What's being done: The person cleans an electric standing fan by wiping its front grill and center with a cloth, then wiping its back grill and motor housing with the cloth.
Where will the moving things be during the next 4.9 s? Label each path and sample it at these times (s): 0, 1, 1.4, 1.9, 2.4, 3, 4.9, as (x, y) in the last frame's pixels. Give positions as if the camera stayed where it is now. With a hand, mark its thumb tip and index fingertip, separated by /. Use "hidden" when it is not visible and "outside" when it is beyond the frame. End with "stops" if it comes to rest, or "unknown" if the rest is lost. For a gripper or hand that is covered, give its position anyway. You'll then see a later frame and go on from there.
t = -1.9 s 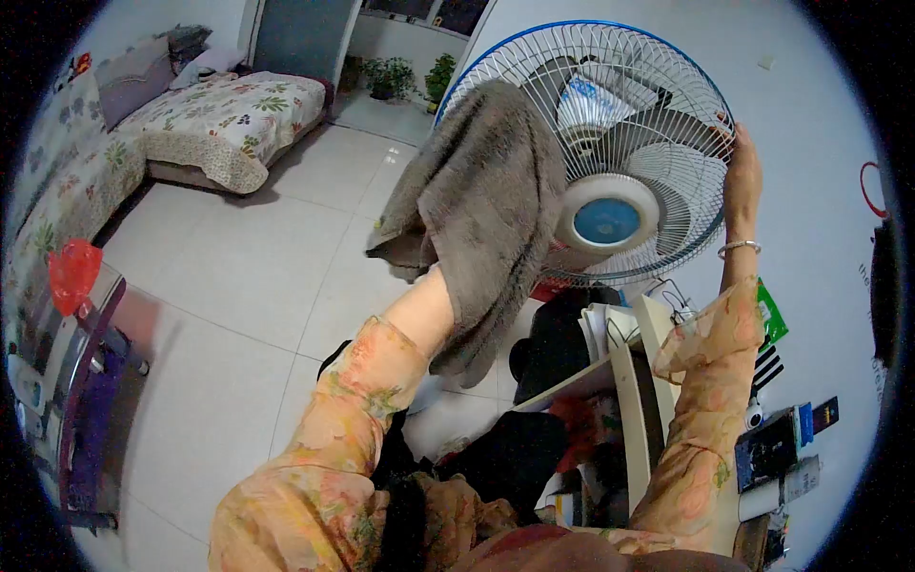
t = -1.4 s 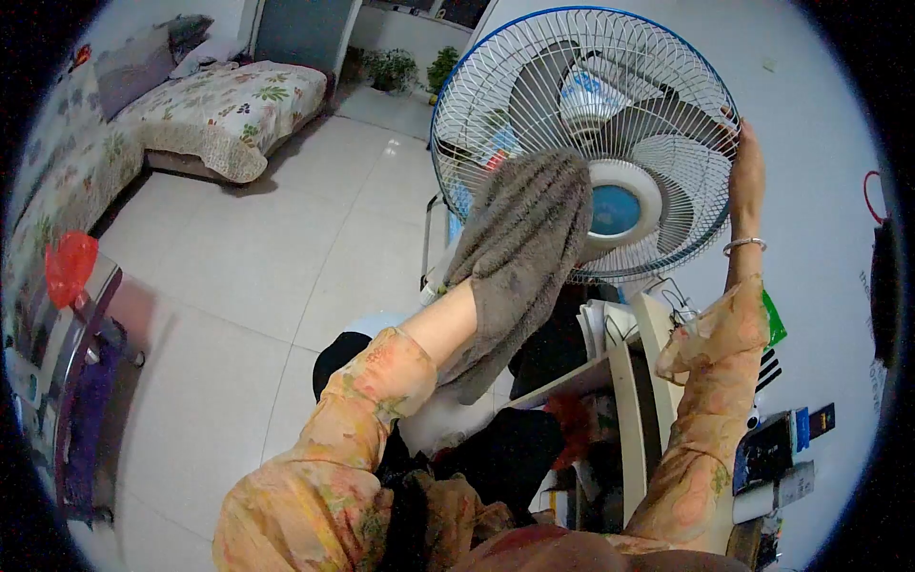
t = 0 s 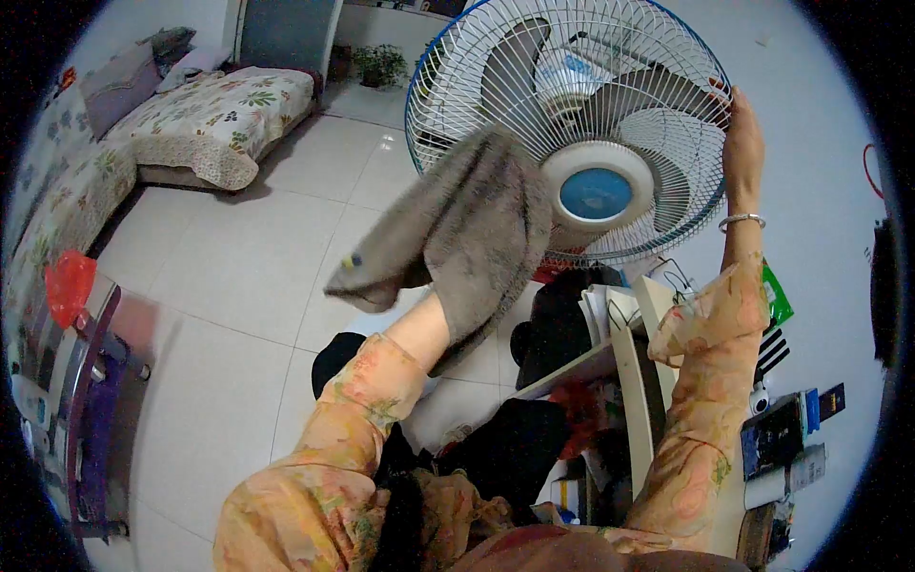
gray-brown cleaning towel: (469, 229) (433, 218) (429, 237) (514, 275) (464, 275) hidden hidden
left hand: (527, 224)/(531, 181) (478, 215)/(468, 174) (461, 214)/(446, 174) (565, 269)/(562, 227) (527, 285)/(525, 242) unknown
right hand: (735, 99)/(718, 85) (731, 103)/(723, 81) (737, 97)/(716, 81) (736, 99)/(725, 83) (736, 101)/(725, 82) (734, 99)/(732, 89) (812, 238)/(830, 238)

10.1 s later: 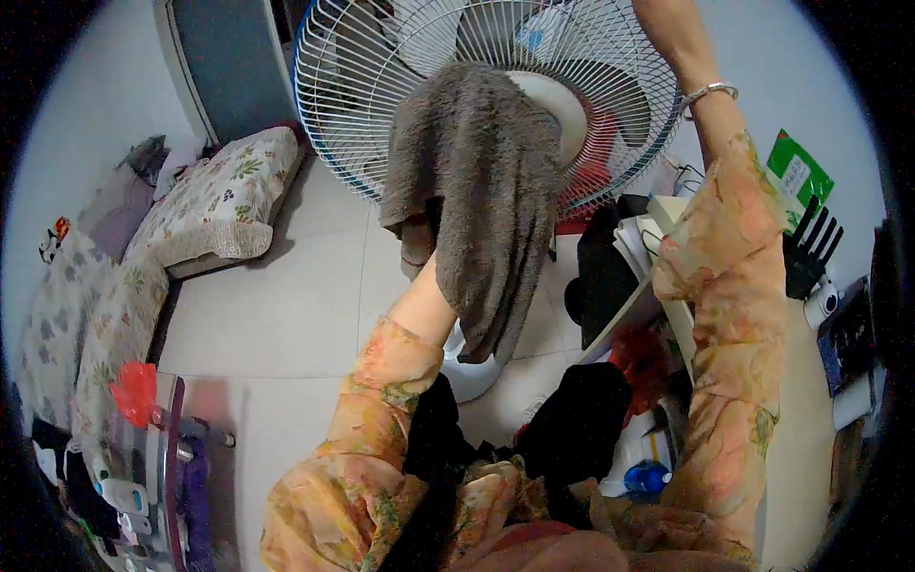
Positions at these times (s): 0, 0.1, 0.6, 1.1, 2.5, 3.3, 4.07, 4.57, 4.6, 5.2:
gray-brown cleaning towel: hidden hidden hidden (485, 246) (520, 252) (504, 339) (499, 375) (555, 341) (558, 338) (680, 183)
right hand: outside outside outside outside outside (559, 343)/(555, 315) (550, 352)/(541, 355) (546, 356)/(547, 340) (543, 357)/(543, 341) (574, 224)/(595, 174)

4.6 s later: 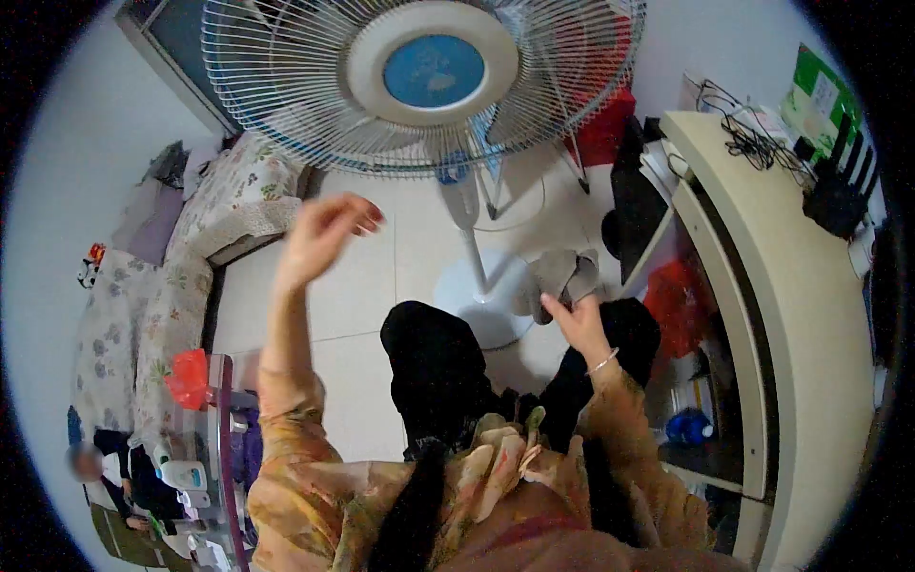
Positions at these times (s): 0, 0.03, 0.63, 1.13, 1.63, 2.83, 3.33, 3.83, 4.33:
gray-brown cleaning towel: (555, 280) (557, 277) (593, 58) (384, 46) (490, 162) (533, 170) (509, 169) (494, 179) (504, 194)
left hand: (362, 209)/(372, 214) (329, 186)/(339, 183) unknown
right hand: (546, 298)/(547, 280) (541, 299)/(542, 281) (459, 146)/(469, 79) outside (447, 188)/(441, 150) (476, 162)/(487, 142) (553, 125)/(525, 112) (549, 141)/(518, 141) (555, 143)/(521, 130)

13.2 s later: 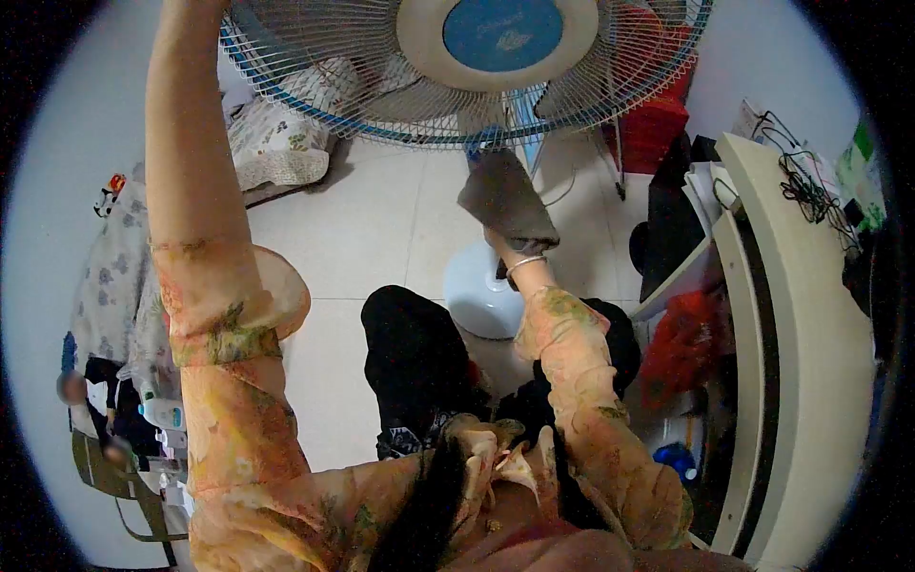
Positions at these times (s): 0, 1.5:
gray-brown cleaning towel: (508, 200) (553, 174)
right hand: (484, 209)/(492, 194) (501, 169)/(514, 135)

